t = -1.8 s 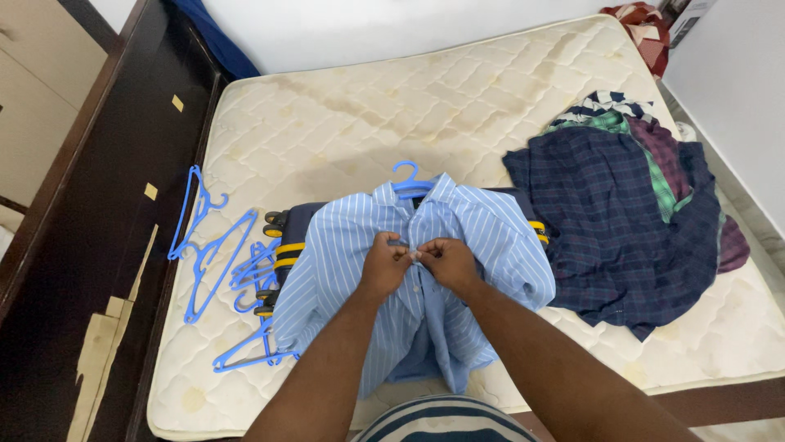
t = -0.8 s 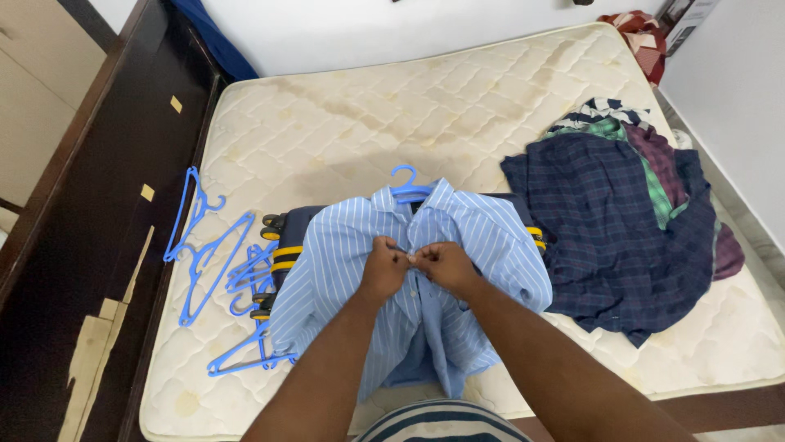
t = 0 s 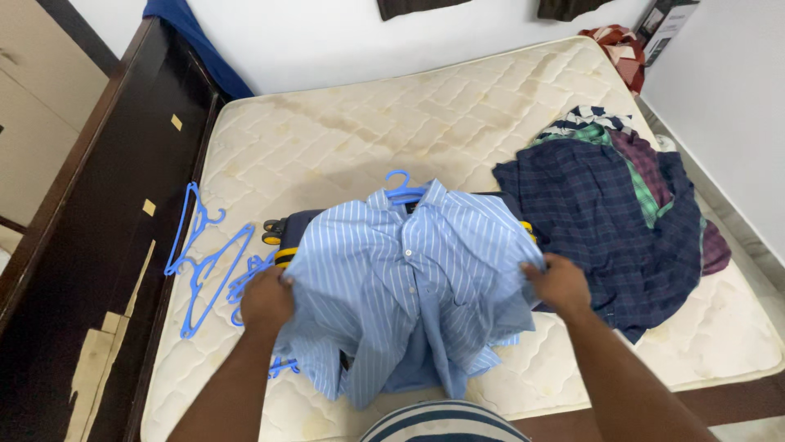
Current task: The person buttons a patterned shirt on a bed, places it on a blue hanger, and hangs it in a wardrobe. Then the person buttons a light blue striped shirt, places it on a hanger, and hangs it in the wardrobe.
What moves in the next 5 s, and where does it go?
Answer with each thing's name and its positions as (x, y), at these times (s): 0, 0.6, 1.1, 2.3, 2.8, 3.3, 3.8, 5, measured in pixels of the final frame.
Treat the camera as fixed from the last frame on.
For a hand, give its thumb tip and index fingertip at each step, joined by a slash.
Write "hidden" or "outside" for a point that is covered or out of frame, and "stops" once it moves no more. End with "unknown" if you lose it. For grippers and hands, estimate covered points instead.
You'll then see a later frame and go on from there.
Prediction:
light blue striped shirt: (408, 280) (406, 258) (403, 260) (405, 262) (409, 263) (409, 268) (408, 270) (402, 269)
left hand: (290, 276)/(282, 275) (249, 207)/(246, 206) (386, 253)/(380, 253) (411, 252)/(414, 258) (411, 252)/(417, 263) (410, 261)/(413, 269) (388, 278)/(374, 266) (328, 259)/(291, 240)
right hand: (523, 266)/(538, 269) (568, 158)/(570, 154) (417, 257)/(431, 250) (419, 254)/(417, 254) (419, 259)/(416, 254) (419, 262)/(416, 264) (454, 270)/(450, 270) (465, 252)/(485, 232)

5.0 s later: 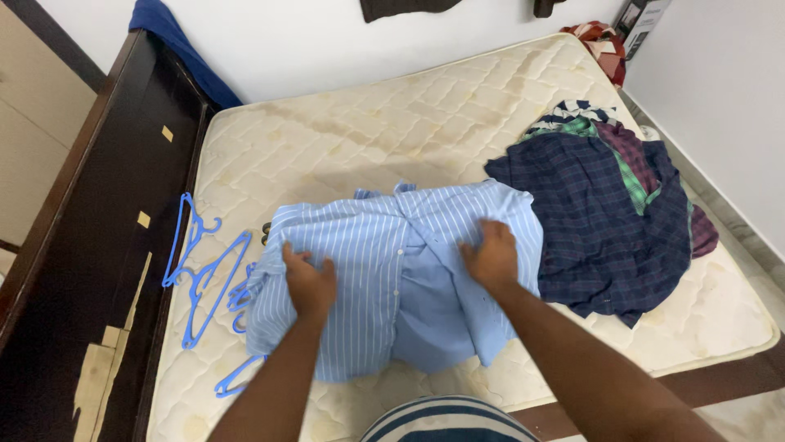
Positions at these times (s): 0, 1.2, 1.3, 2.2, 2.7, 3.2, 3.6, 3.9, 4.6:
left hand: (328, 261)/(291, 244) (408, 250)/(407, 251) (407, 251)/(407, 249) (410, 252)/(399, 239) (387, 252)/(363, 239) (302, 271)/(304, 279) (303, 225)/(295, 219) (342, 254)/(310, 235) (411, 265)/(406, 259)
right hand: (463, 248)/(482, 227) (418, 255)/(417, 257) (416, 257)/(416, 258) (415, 258)/(416, 256) (443, 258)/(455, 247) (534, 244)/(549, 254) (518, 196)/(528, 192) (481, 233)/(515, 208) (426, 260)/(426, 261)

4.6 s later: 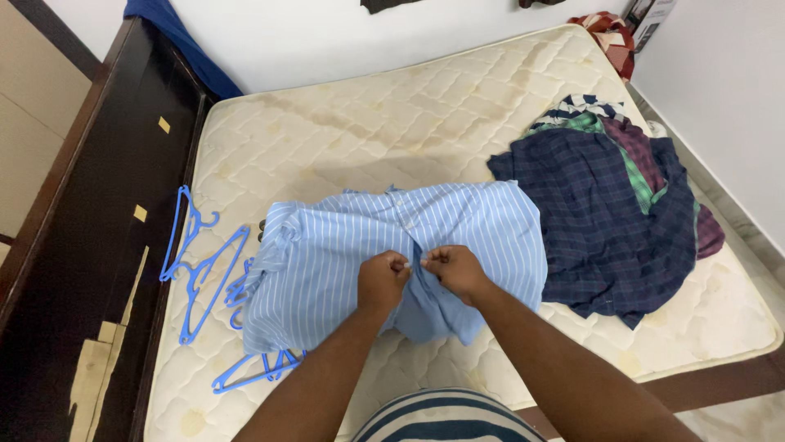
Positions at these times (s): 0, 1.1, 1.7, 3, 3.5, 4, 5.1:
left hand: (409, 269)/(404, 263) (418, 264)/(416, 261) (416, 266)/(411, 252) (267, 221)/(260, 227) (348, 267)/(324, 241) (408, 278)/(401, 271) (418, 276)/(417, 279)
right hand: (424, 264)/(424, 265) (429, 268)/(422, 264) (421, 276)/(423, 269) (545, 196)/(547, 201) (466, 249)/(482, 230) (434, 267)/(438, 265) (428, 282)/(427, 278)

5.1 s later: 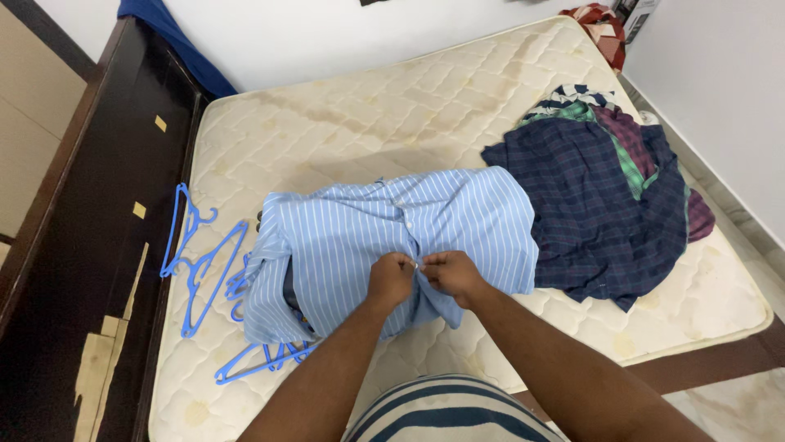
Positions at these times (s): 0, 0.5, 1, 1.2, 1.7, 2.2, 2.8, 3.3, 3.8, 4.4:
light blue striped shirt: (396, 249) (396, 251) (397, 252) (397, 253) (395, 253) (394, 254) (390, 253) (393, 254) (393, 250) (384, 238)
left hand: (412, 263)/(411, 266) (412, 266)/(407, 259) (416, 262)/(405, 252) (419, 263)/(405, 252) (413, 261)/(401, 246) (416, 258)/(399, 246) (408, 255)/(396, 246) (338, 259)/(305, 252) (279, 246)/(284, 258) (327, 250)/(298, 225)
right hand: (422, 268)/(420, 265) (423, 267)/(420, 267) (418, 271)/(417, 270) (418, 267)/(419, 264) (421, 266)/(420, 262) (425, 267)/(424, 264) (417, 264)/(417, 267) (481, 255)/(512, 247) (522, 222)/(525, 236) (445, 240)/(456, 212)

